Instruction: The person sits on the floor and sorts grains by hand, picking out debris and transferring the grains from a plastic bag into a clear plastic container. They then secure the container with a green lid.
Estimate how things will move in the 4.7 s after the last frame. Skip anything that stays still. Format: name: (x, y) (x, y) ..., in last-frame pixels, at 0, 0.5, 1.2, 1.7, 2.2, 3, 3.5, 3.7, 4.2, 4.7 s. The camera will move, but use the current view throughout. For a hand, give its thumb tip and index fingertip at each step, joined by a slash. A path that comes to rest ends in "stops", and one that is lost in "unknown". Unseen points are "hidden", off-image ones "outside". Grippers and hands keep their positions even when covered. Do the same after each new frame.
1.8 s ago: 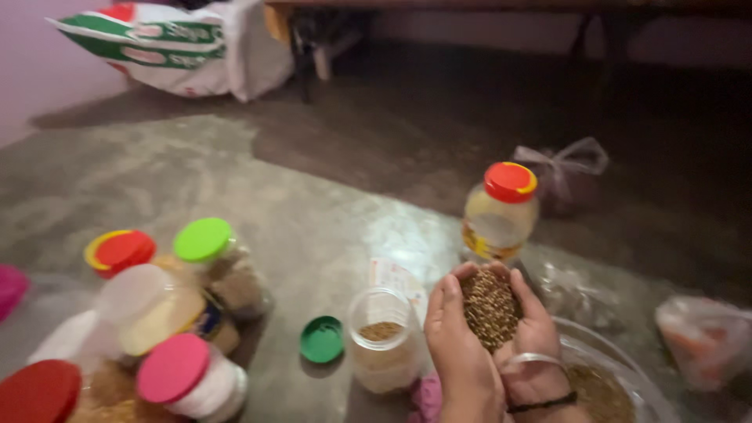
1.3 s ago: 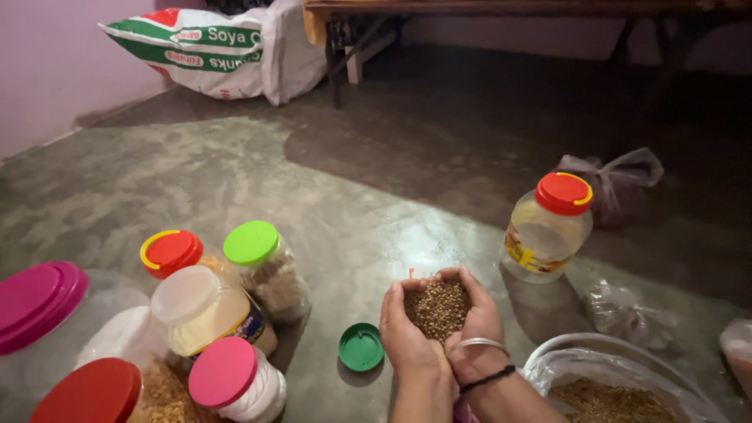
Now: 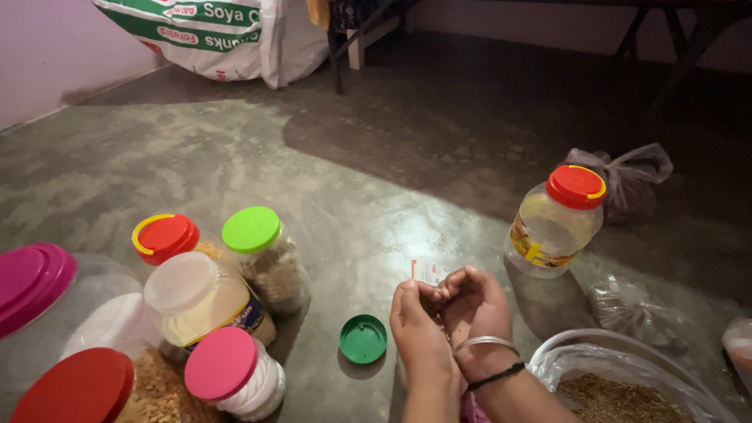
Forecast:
left hand: (409, 285)/(429, 300) (531, 289)/(551, 309) (605, 380)/(606, 378) (588, 377)/(609, 375) (600, 371)/(623, 376) (434, 286)/(460, 283) (410, 288)/(433, 288) (410, 288)/(433, 291) (409, 289)/(430, 288) (433, 283)/(460, 284)
right hand: (472, 269)/(461, 284) (613, 289)/(599, 306) (666, 396)/(647, 387) (651, 393)/(626, 385) (671, 387)/(646, 383) (508, 275)/(486, 281) (476, 274)/(458, 283) (475, 278)/(457, 288) (478, 278)/(463, 284) (515, 273)/(494, 279)

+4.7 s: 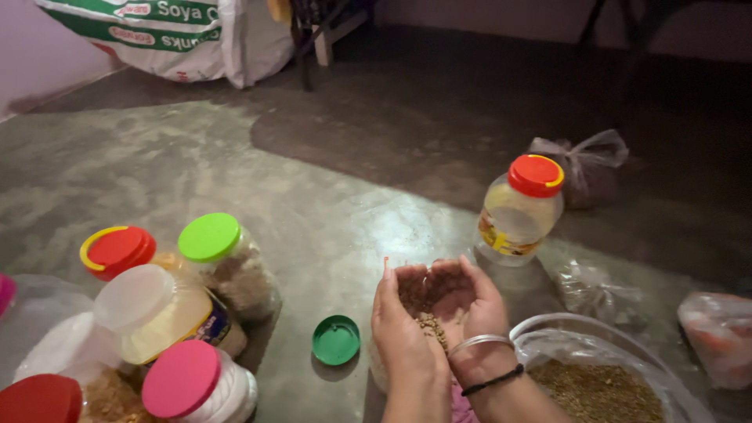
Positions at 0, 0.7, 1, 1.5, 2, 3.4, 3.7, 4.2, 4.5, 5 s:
clear plastic bag of brown grains: (590, 382) (590, 382) (590, 382) (590, 382) (590, 382) (590, 382) (590, 382) (591, 410) (617, 405) (600, 411)
open clear plastic container: (380, 358) (380, 358) (380, 358) (380, 358) (408, 339) (380, 349) (407, 339) stops
left hand: (385, 275)/(411, 275) (561, 354)/(580, 357) (558, 352)/(591, 354) (560, 347)/(583, 356) (387, 310)/(392, 295) (324, 349)/(326, 339) (407, 319)/(397, 295) (535, 365)/(508, 338) (557, 335)/(549, 331) (528, 360)/(508, 343)
right hand: (466, 261)/(445, 268) (627, 370)/(607, 368) (586, 372)/(573, 360) (605, 369)/(583, 341) (453, 377)/(449, 301) (386, 385)/(392, 328) (546, 343)/(546, 315) (683, 420)/(692, 386) (704, 386)/(690, 360) (707, 422)/(715, 351)

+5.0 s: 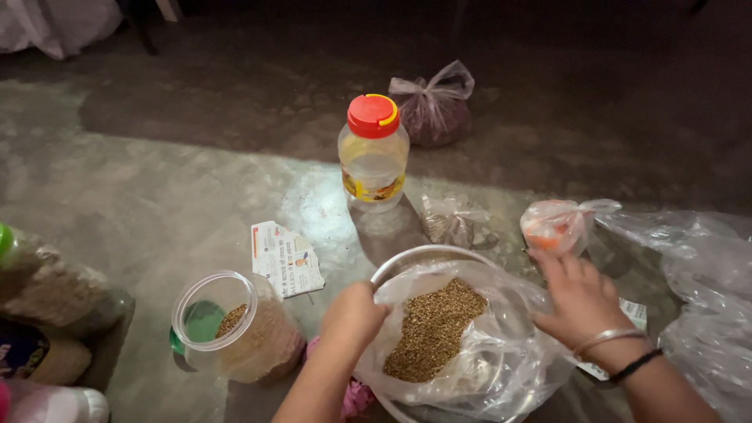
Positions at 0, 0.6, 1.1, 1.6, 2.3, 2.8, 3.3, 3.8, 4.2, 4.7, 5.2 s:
clear plastic bag of brown grains: (452, 335) (444, 328) (440, 339) (440, 347) (436, 339) stops
left hand: (387, 306)/(371, 294) (383, 278)/(384, 270) (389, 329)/(399, 291) (381, 336)/(381, 306) (401, 359)/(388, 286) (403, 341)/(398, 293) (403, 339)/(401, 300) (399, 368)/(398, 315) (405, 376)/(397, 313) (406, 374)/(396, 311) (409, 366)/(398, 315)
right hand: (533, 319)/(535, 256) (469, 325)/(471, 279) outside/(477, 369) (504, 352)/(504, 336) (450, 331)/(447, 298) (440, 334)/(430, 322) (453, 315)/(445, 303) (437, 351)/(427, 328) (436, 348)/(425, 331) (444, 325)/(433, 316) (519, 280)/(523, 256)

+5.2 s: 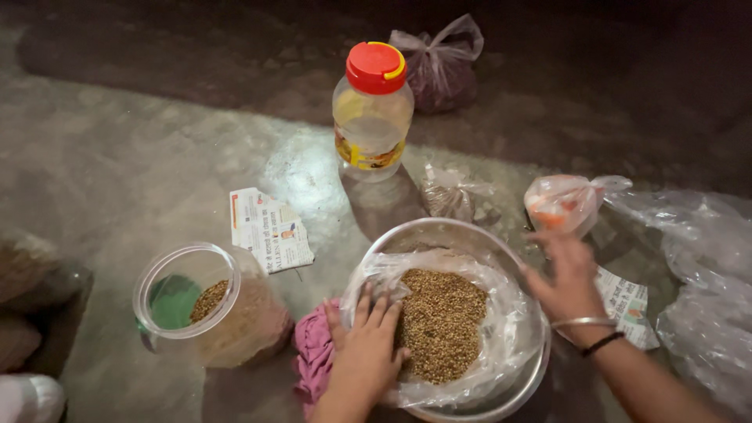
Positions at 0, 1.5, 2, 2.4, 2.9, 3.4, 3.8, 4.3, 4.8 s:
left hand: (406, 355)/(395, 300) (378, 331)/(396, 276) (376, 336)/(391, 275) (394, 389)/(397, 296) (381, 320)/(389, 252) (382, 322)/(390, 261) (420, 294)/(410, 277) (408, 281)/(407, 269) (395, 286)/(409, 274)
right hand: (527, 267)/(533, 240) (481, 378)/(455, 379) (470, 336)/(450, 298) (499, 372)/(468, 329) (472, 281)/(467, 250) (461, 349)/(441, 339) (459, 280)/(453, 261) (453, 266)/(442, 267) (447, 278)/(434, 279)

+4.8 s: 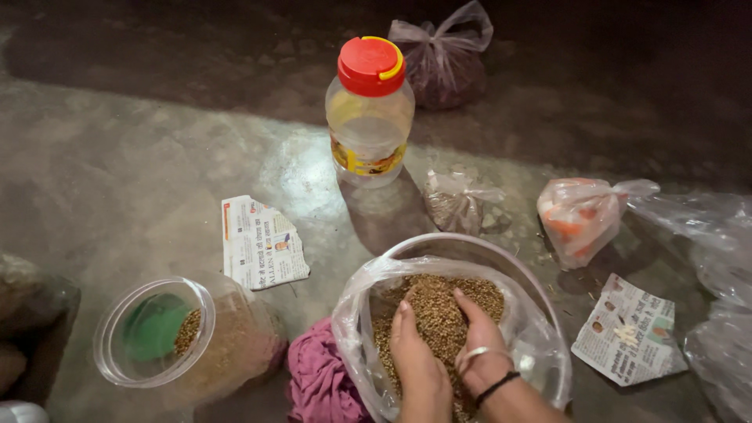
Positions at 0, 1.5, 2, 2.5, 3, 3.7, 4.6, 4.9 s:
left hand: (402, 303)/(416, 288) (406, 315)/(416, 295) (410, 303)/(416, 291) (405, 310)/(418, 292) (390, 302)/(409, 284) (379, 306)/(402, 289) (387, 304)/(410, 289) (395, 305)/(414, 293)
right hand: (458, 293)/(444, 293) (481, 310)/(455, 297) (476, 302)/(453, 296) (466, 303)/(447, 295) (442, 320)/(438, 301) (434, 323)/(433, 308) (463, 330)/(457, 319) (553, 269)/(581, 240)

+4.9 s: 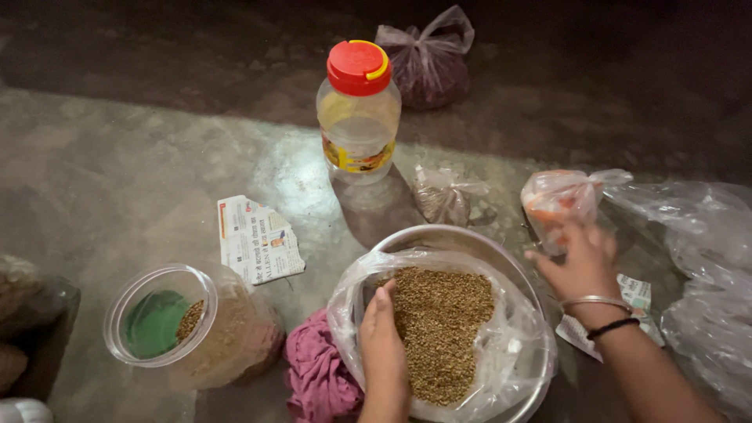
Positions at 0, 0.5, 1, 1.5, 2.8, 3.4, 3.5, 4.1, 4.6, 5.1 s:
left hand: (378, 292)/(397, 281) (400, 292)/(402, 277) (398, 289)/(416, 277) (388, 294)/(408, 280) (58, 304)/(94, 285) (77, 301)/(100, 277) (67, 299)/(93, 276) (364, 273)/(387, 268) (402, 291)/(411, 281) (392, 291)/(411, 281)
right hand: (524, 253)/(548, 225) (431, 295)/(429, 277) (457, 284)/(437, 279) (464, 286)/(444, 280) (176, 250)/(154, 259) (166, 263)/(143, 263) (183, 259)/(161, 257) (439, 272)/(428, 265) (447, 286)/(439, 280) (458, 281)/(438, 278)

